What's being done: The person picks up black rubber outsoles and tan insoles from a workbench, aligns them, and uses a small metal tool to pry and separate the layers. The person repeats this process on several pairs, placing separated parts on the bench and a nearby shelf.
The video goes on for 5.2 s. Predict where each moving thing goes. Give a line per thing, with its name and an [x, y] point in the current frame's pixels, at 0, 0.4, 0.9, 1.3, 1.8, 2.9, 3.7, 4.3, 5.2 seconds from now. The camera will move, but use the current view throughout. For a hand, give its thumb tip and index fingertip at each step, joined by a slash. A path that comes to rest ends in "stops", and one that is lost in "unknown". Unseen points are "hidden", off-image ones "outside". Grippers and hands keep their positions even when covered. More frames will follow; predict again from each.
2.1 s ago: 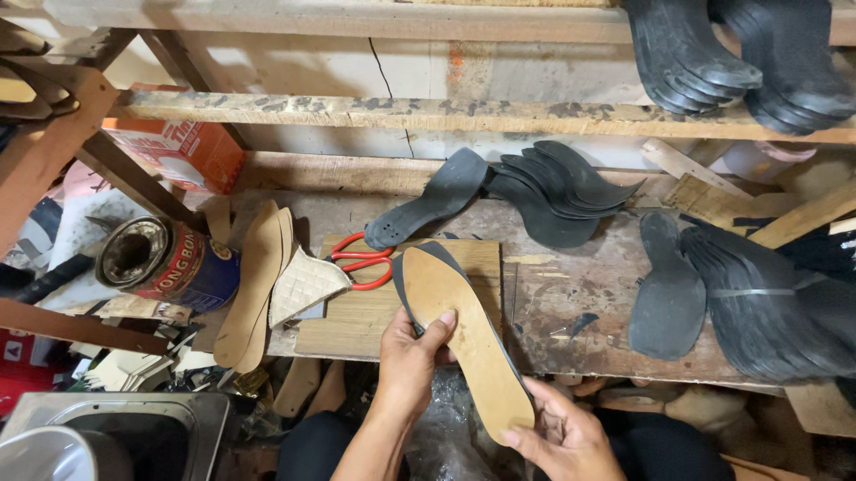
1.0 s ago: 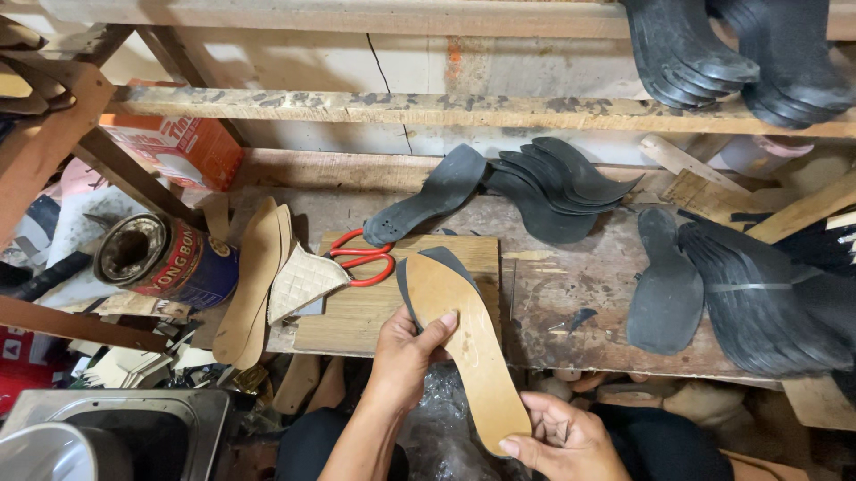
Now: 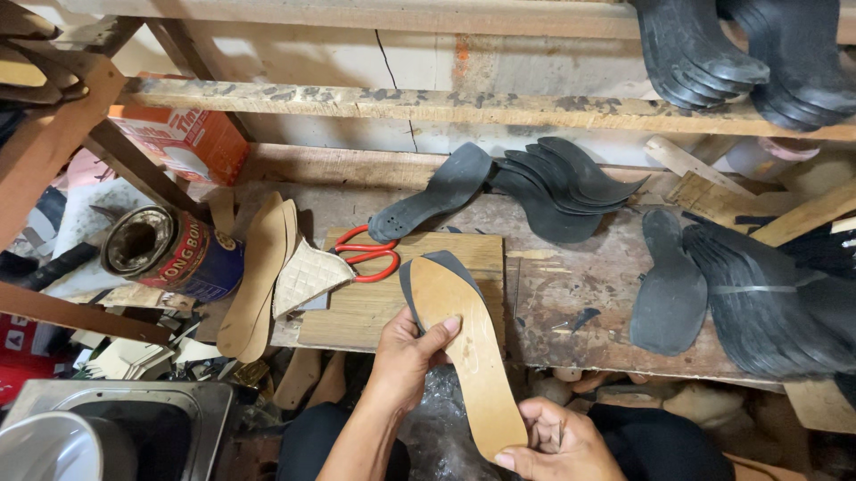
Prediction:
tan insole template: [475, 355] [471, 353] [472, 358] [475, 362] [480, 365] [485, 373] [505, 417] [512, 420] [504, 395]
black rubber outsole: [475, 349] [471, 346] [472, 351] [474, 355] [478, 358] [483, 367] [505, 410] [511, 413] [504, 389]
thin metal tool: [560, 434] [566, 430] [570, 435] [574, 438] [577, 447] [579, 456] [550, 382] [529, 372] [551, 342]
left hand: [455, 321]/[453, 309] [450, 320]/[448, 308] [448, 322]/[448, 314] [450, 321]/[449, 312] [456, 326]/[454, 307] [462, 330]/[462, 314] [499, 395]/[507, 382] [504, 392]/[507, 387] [497, 365]/[500, 352]
right hand: [507, 457]/[501, 421] [512, 445]/[503, 419] [513, 451]/[508, 425] [518, 458]/[508, 431] [520, 462]/[510, 434] [527, 474]/[513, 441] [545, 391]/[528, 375] [520, 378]/[514, 370] [529, 342]/[513, 325]

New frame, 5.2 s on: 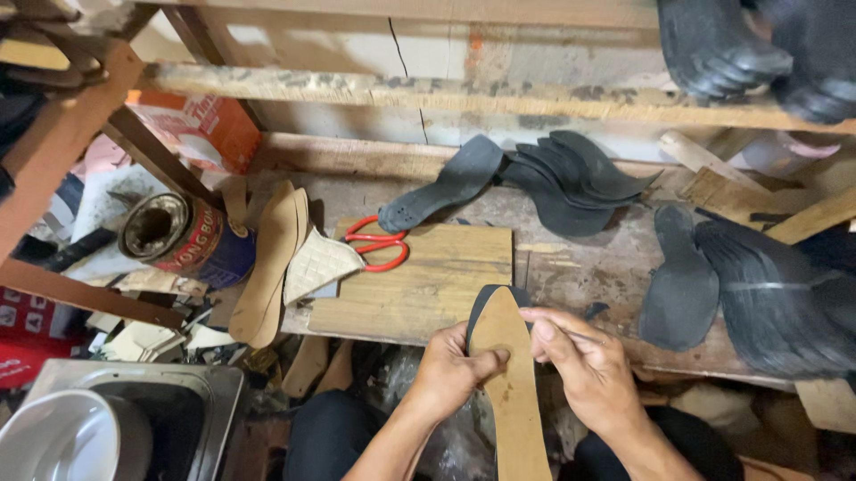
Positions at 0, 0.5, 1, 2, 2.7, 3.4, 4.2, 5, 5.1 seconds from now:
tan insole template: [510, 385] [511, 374] [505, 350] [512, 366] [513, 375] [516, 382] [516, 379] [503, 374] [497, 371]
black rubber outsole: [510, 379] [511, 368] [505, 346] [512, 360] [513, 370] [516, 375] [516, 374] [503, 369] [497, 366]
thin metal tool: [559, 334] [541, 317] [505, 292] [506, 313] [520, 331] [503, 336] [546, 306] [552, 324] [542, 338]
left hand: [504, 355]/[507, 343] [501, 339]/[505, 331] [493, 303]/[501, 290] [502, 324]/[506, 314] [501, 342]/[509, 324] [513, 340]/[511, 332] [511, 347]/[515, 337] [496, 342]/[500, 328] [485, 335]/[488, 320]
right hand: [537, 333]/[521, 316] [521, 320]/[509, 317] [497, 297]/[491, 289] [502, 320]/[494, 312] [519, 342]/[506, 308] [501, 342]/[493, 335] [525, 310]/[515, 299] [539, 323]/[531, 308] [538, 350]/[532, 335]

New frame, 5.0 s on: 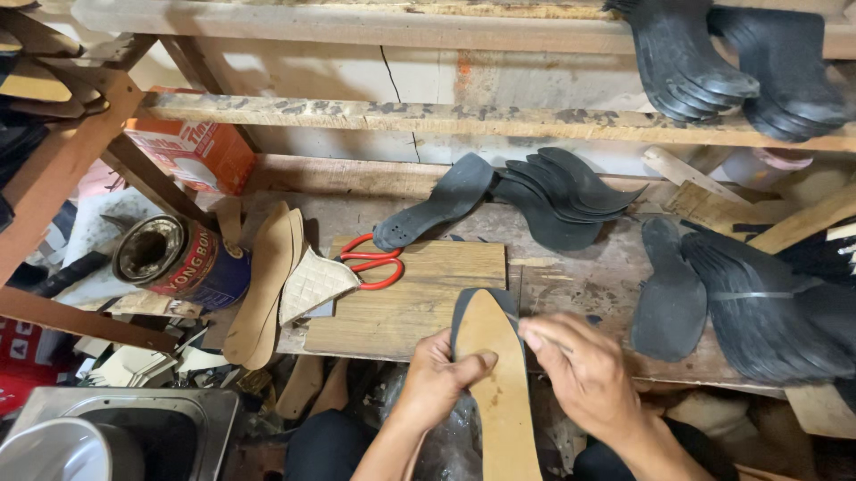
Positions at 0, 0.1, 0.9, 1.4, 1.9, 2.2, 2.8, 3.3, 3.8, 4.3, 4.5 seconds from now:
tan insole template: [499, 390] [493, 387] [511, 413] [508, 405] [482, 392] [492, 397] [503, 405] [506, 405] [504, 403] [499, 402] [489, 399]
black rubber outsole: [499, 385] [493, 382] [512, 406] [508, 400] [483, 387] [493, 392] [504, 399] [507, 400] [504, 398] [500, 397] [489, 394]
thin metal tool: [546, 339] [536, 354] [508, 373] [541, 353] [563, 316] [539, 338] [508, 354] [525, 342] [518, 342] [536, 336] [536, 354]
left hand: [491, 358]/[495, 344] [480, 351]/[482, 336] [505, 376]/[506, 364] [498, 371]/[501, 360] [472, 355]/[474, 344] [485, 364]/[487, 352] [495, 372]/[500, 361] [498, 376]/[501, 366] [498, 373]/[503, 362] [490, 369]/[492, 359] [484, 366]/[487, 354]
right hand: [533, 338]/[525, 324] [532, 366]/[526, 350] [503, 376]/[497, 366] [534, 346]/[527, 327] [556, 327]/[547, 304] [534, 343]/[520, 325] [494, 363]/[487, 351] [509, 347]/[502, 335] [509, 347]/[503, 330] [523, 341]/[519, 324] [521, 353]/[520, 338]

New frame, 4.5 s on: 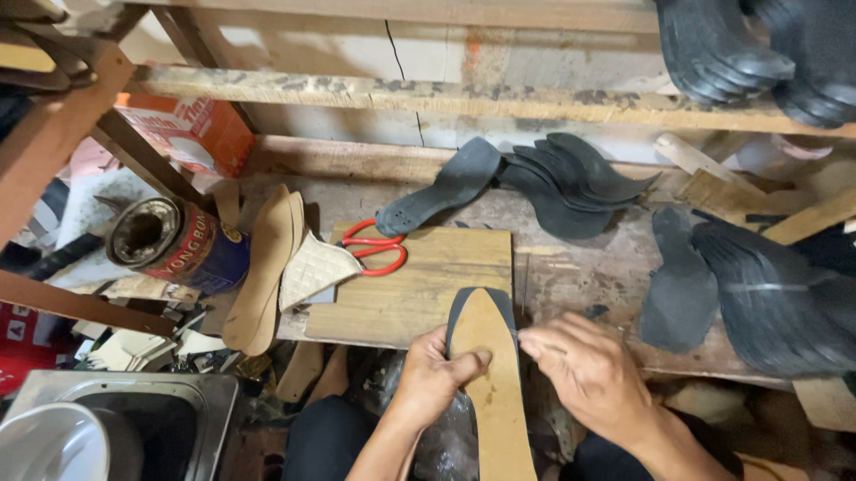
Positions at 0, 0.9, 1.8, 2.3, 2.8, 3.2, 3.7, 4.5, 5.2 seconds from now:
tan insole template: [494, 389] [500, 381] [522, 340] [575, 300] [582, 305] [582, 305] [582, 305] [582, 305] [581, 293]
black rubber outsole: [494, 383] [501, 376] [491, 369] [496, 362] [505, 362] [493, 347] [479, 332] [486, 258] [486, 258]
black rubber outsole: [444, 190] [444, 190] [444, 190] [444, 190] [444, 190] [444, 190] [444, 190] [444, 190] [391, 176]
thin metal tool: [544, 345] [549, 366] [559, 372] [605, 334] [566, 373] [548, 390] [601, 356] hidden hidden
left hand: [489, 355]/[492, 343] [485, 344]/[488, 330] [452, 316]/[474, 325] [450, 320]/[472, 327] [463, 327]/[482, 333] [447, 315]/[464, 312] [438, 299]/[455, 300] [428, 223]/[420, 205] [402, 251]/[358, 216]
right hand: [528, 343]/[528, 328] [534, 376]/[529, 365] [535, 419]/[540, 337] [579, 363]/[595, 304] [556, 375]/[547, 353] [541, 396]/[536, 389] [589, 362]/[577, 342] [647, 320]/[677, 288] [579, 334]/[603, 289]

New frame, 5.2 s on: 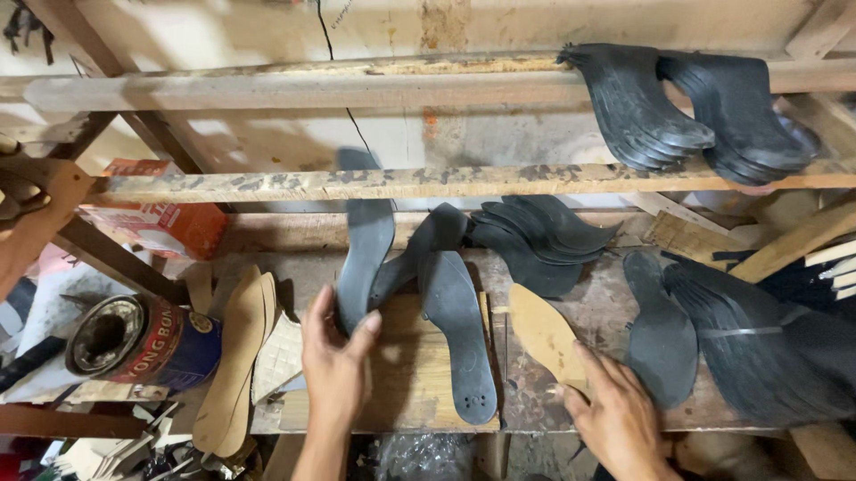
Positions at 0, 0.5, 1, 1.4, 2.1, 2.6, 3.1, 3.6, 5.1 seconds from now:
tan insole template: [559, 350] [483, 348] [425, 369] [435, 379] [432, 396] [435, 407] [438, 414] [444, 414] [458, 441]
black rubber outsole: [364, 243] [435, 335] [433, 348] [435, 362] [439, 379] [442, 390] [444, 395] [448, 397] [464, 423]
thin metal tool: hidden [542, 326] [500, 400] [514, 431] [524, 448] [529, 458] [531, 464] [537, 470] hidden
left hand: [375, 323]/[330, 291] [440, 372]/[437, 350] [441, 392]/[437, 369] [406, 361]/[397, 344] [406, 374]/[404, 357] [403, 379]/[401, 365] [404, 382]/[404, 370] [412, 383]/[407, 373] [446, 413]/[449, 403]
right hand: [565, 390]/[583, 340] [512, 364]/[527, 315] [486, 434]/[485, 401] [489, 456]/[489, 428] [500, 461]/[497, 446] [500, 479]/[497, 456] outside/[501, 462] outside/[507, 465] [549, 473]/[547, 418]

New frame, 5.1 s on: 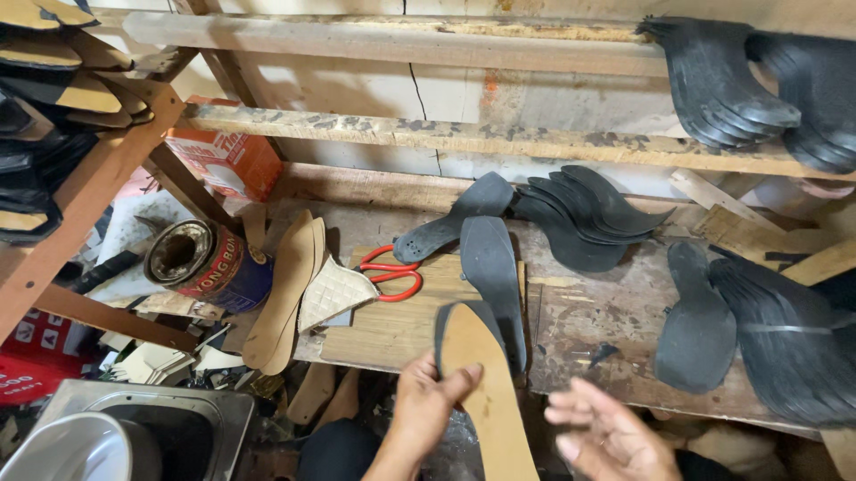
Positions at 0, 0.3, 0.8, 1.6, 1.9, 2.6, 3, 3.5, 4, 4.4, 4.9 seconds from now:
tan insole template: [488, 394] [520, 432] [524, 444] [519, 438] [500, 420] [516, 443] [519, 440] [513, 433] [501, 426] [518, 437] [519, 437]
black rubber outsole: [486, 387] [520, 427] [524, 437] [519, 431] [499, 415] [516, 436] [519, 433] [513, 426] [500, 419] [518, 430] [519, 430]
thin metal tool: hidden [537, 413] [548, 397] [568, 368] [543, 398] [523, 405] [567, 381] [555, 367] [557, 407] [536, 401] [568, 375]
left hand: [476, 371]/[479, 362] [516, 417]/[522, 401] [523, 420]/[527, 404] [516, 417]/[522, 399] [492, 395]/[495, 382] [514, 420]/[520, 403] [518, 420]/[522, 402] [511, 414]/[514, 392] [496, 404]/[499, 390] [511, 415]/[519, 395] [515, 417]/[519, 395]
right hand: [568, 441]/[572, 392] [547, 423]/[534, 403] [529, 414]/[526, 397] [562, 373]/[561, 358] [553, 417]/[549, 402] [522, 411]/[521, 393] [547, 389]/[543, 374] [561, 373]/[557, 359] [560, 421]/[557, 405] [536, 417]/[533, 401] [559, 376]/[555, 361]

